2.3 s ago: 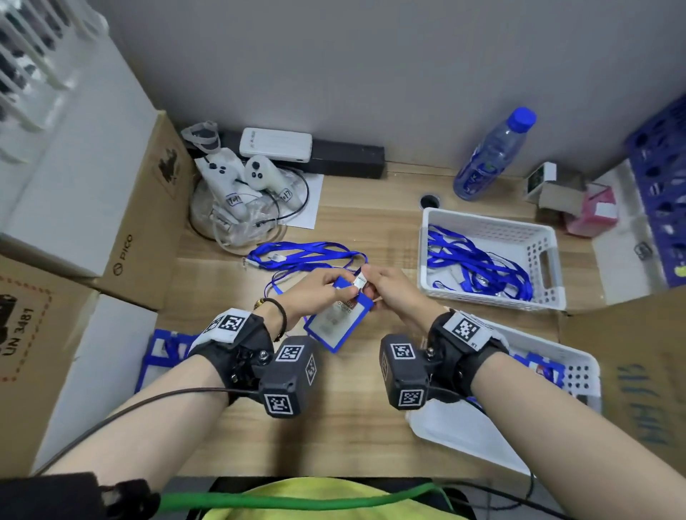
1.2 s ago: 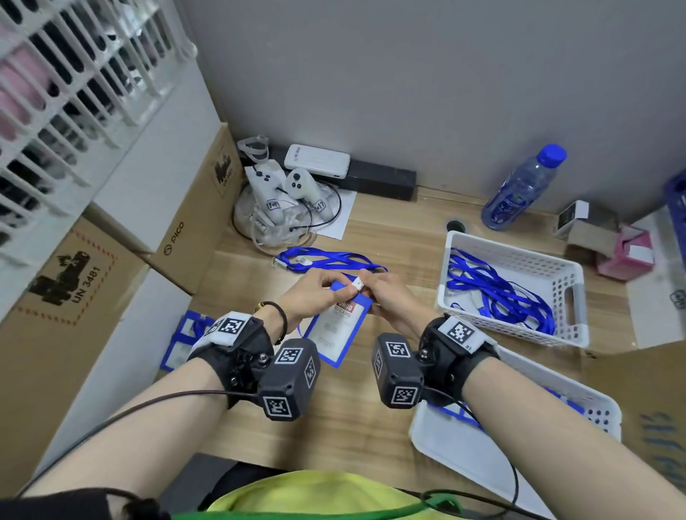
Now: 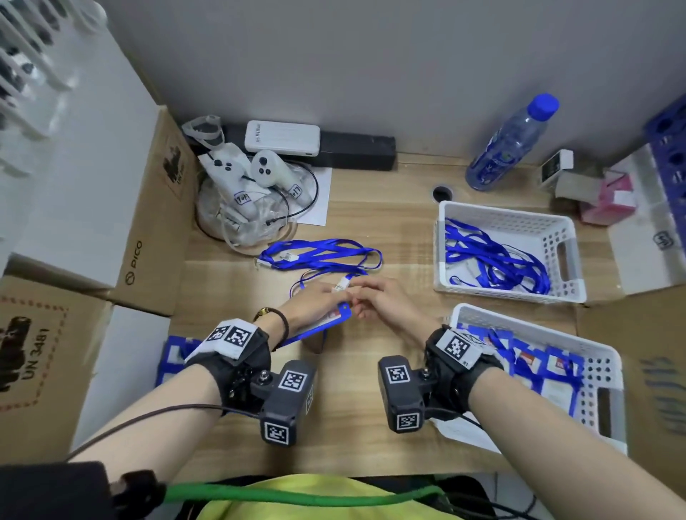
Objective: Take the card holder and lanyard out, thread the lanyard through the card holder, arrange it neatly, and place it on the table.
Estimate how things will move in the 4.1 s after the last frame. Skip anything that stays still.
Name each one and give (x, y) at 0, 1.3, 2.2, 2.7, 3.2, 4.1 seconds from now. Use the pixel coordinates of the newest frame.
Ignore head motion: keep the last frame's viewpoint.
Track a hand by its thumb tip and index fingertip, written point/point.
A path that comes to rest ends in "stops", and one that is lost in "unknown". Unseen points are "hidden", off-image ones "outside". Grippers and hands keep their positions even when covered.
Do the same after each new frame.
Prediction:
blue card holder: (319, 323) (345, 329) (353, 333) (295, 330) (289, 295) (394, 274)
blue lanyard: (311, 281) (388, 274) (380, 274) (349, 272) (327, 260) hidden
left hand: (351, 294)/(342, 308) (377, 289)/(378, 271) (389, 299)/(362, 251) (306, 298)/(309, 312) (298, 256)/(281, 243) (401, 249)/(388, 248)
right hand: (357, 297)/(346, 288) (383, 234)/(393, 257) (378, 247)/(392, 270) (392, 243)/(401, 252) (393, 253)/(388, 256) (488, 266)/(474, 258)

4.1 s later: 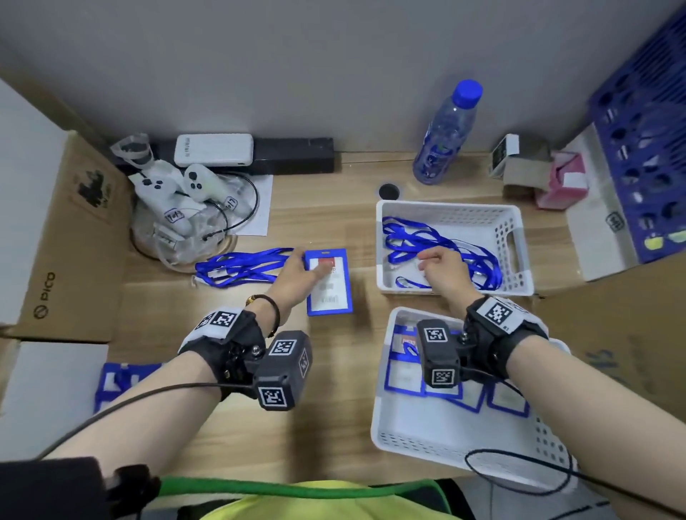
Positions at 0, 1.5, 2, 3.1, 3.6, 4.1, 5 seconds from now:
blue card holder: (328, 282) (333, 321) (246, 349) (242, 379) (280, 387) (302, 401) (311, 383)
blue lanyard: (434, 268) (426, 265) (267, 344) (349, 314) (368, 322) (382, 335) (388, 326)
left hand: (331, 257)/(322, 255) (345, 296)/(339, 294) (253, 324)/(253, 316) (263, 356)/(265, 361) (304, 362)/(304, 371) (328, 375)/(327, 383) (338, 360)/(333, 363)
right hand: (429, 266)/(415, 258) (370, 260)/(360, 272) (150, 335)/(195, 349) (278, 350)/(283, 363) (314, 359)/(321, 367) (329, 375)/(341, 388) (343, 361)/(351, 373)

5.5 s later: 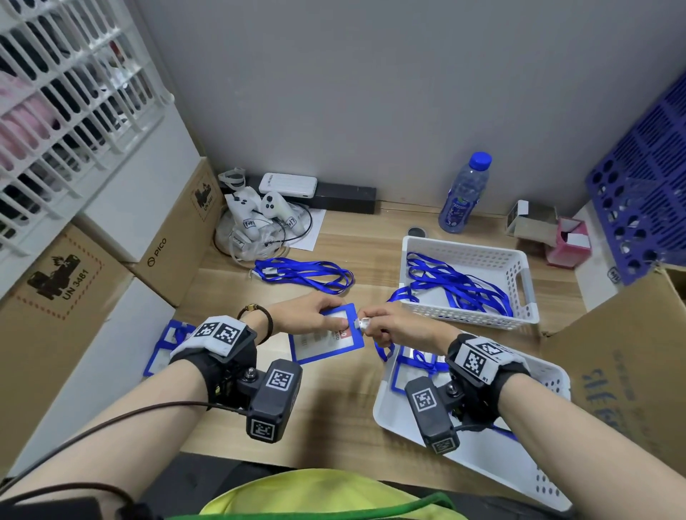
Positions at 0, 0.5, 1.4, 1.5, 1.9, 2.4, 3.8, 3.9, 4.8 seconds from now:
blue card holder: (326, 335) (312, 337) (303, 311) (304, 326) (285, 284) (289, 337) (331, 309) (335, 307) (325, 305)
blue lanyard: (398, 300) (393, 299) (318, 280) (309, 291) (292, 289) (290, 289) (339, 303) (341, 301) (330, 294)
left hand: (348, 321)/(345, 323) (334, 322)/(327, 328) (298, 305)/(309, 299) (300, 321)/(306, 319) (285, 287)/(288, 280) (288, 336)/(289, 332) (336, 298)/(335, 298) (338, 293)/(341, 293) (331, 299)/(330, 297)
right hand: (362, 327)/(370, 330) (347, 324)/(354, 340) (308, 269)/(324, 286) (311, 273)/(329, 286) (297, 303)/(307, 318) (294, 250)/(312, 255) (321, 288)/(330, 295) (328, 283)/(329, 291) (341, 299)/(336, 304)

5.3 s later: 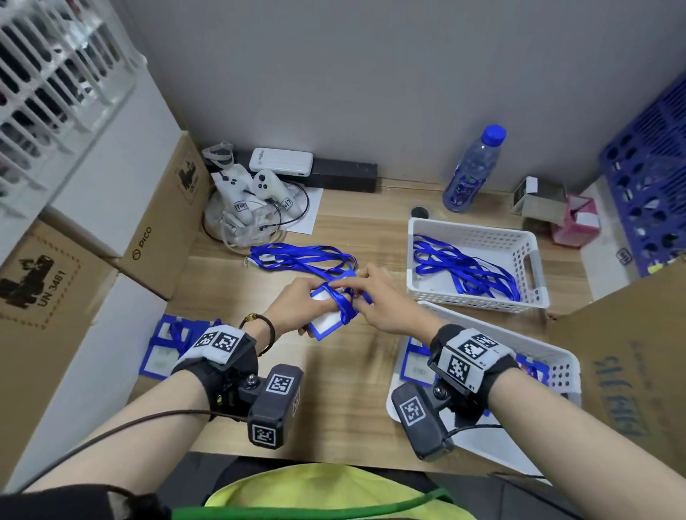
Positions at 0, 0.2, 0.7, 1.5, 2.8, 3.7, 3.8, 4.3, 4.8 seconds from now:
blue card holder: (333, 306) (325, 315) (297, 324) (295, 330) (253, 335) (240, 356) (245, 349) stops
blue lanyard: (343, 301) (330, 309) (306, 306) (303, 322) (268, 317) (246, 343) stops
left hand: (348, 300)/(338, 306) (336, 307)/(326, 312) (326, 315)/(327, 284) (304, 336)/(309, 330) (263, 326)/(268, 303) (219, 300)/(227, 296) (224, 302)/(230, 297) (338, 297)/(343, 302) (446, 315)/(447, 340)
right hand: (358, 297)/(330, 284) (339, 306)/(333, 306) (311, 298)/(313, 304) (305, 312)/(307, 314) (270, 303)/(269, 302) (248, 333)/(256, 322) (252, 326)/(259, 317) (351, 304)/(356, 296) (486, 329)/(488, 345)

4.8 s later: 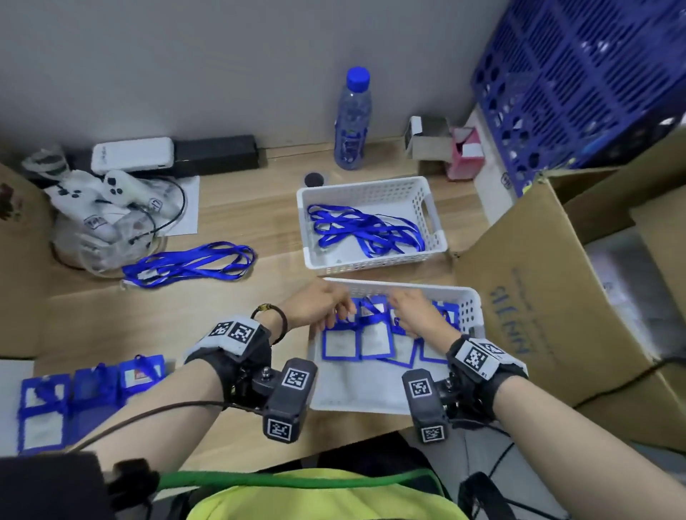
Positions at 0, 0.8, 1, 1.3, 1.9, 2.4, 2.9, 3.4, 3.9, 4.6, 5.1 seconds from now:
blue card holder: (442, 330) (441, 328) (440, 328) (443, 327) (317, 308) (159, 334) (172, 352) (166, 345) (166, 375) (131, 362) (171, 345)
blue lanyard: hidden (434, 326) (431, 326) (434, 326) (321, 304) (174, 320) (179, 339) (173, 331) (165, 348) (123, 351) (127, 326)
left hand: (347, 288)/(352, 313) (365, 322)/(380, 311) (364, 321)/(378, 313) (364, 318)/(379, 315) (328, 293)/(336, 299) (164, 314)/(173, 306) (156, 333)/(156, 316) (144, 316)/(147, 298) (155, 363)/(160, 355) (117, 347)/(140, 346) (79, 327)/(98, 320)
right hand: (391, 289)/(393, 305) (438, 333)/(433, 317) (431, 329)/(434, 324) (432, 330)/(437, 328) (319, 315)/(316, 303) (199, 326)/(178, 312) (185, 339)/(185, 335) (176, 325)/(180, 326) (171, 355)/(176, 355) (144, 333)/(142, 332) (198, 312)/(186, 322)

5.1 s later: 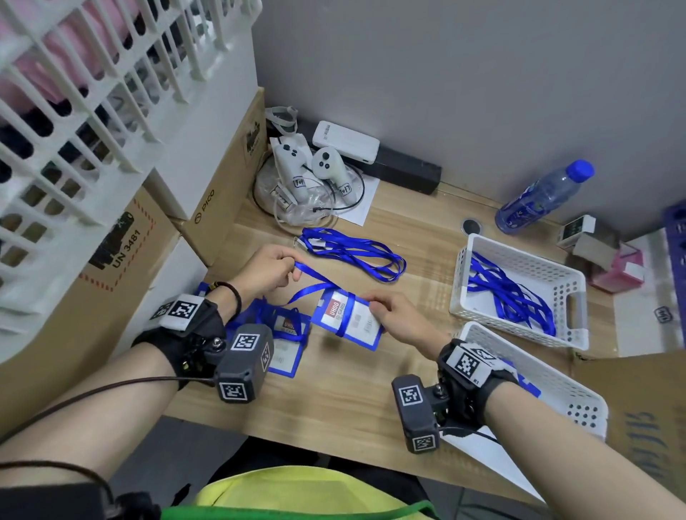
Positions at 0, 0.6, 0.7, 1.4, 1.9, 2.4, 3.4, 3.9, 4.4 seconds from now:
blue card holder: (348, 318) (400, 303) (410, 304) (457, 325) (418, 314) (376, 327) (386, 308) (384, 309) (344, 311)
blue lanyard: (316, 284) (368, 339) (378, 338) (353, 253) (361, 281) (402, 277) (398, 270) (397, 269) (385, 273)
left hand: (282, 267)/(305, 270) (400, 295)/(409, 272) (408, 302)/(420, 282) (343, 237)/(356, 233) (394, 268)/(393, 280) (406, 294)/(400, 278) (402, 274)/(400, 283) (403, 271)/(404, 281) (368, 278)/(369, 282)
right hand: (373, 301)/(356, 303) (395, 284)/(396, 295) (405, 286)/(402, 290) (462, 304)/(465, 325) (427, 293)/(421, 300) (415, 278)/(403, 294) (405, 255)/(396, 270) (405, 256)/(387, 267) (380, 278)/(383, 301)

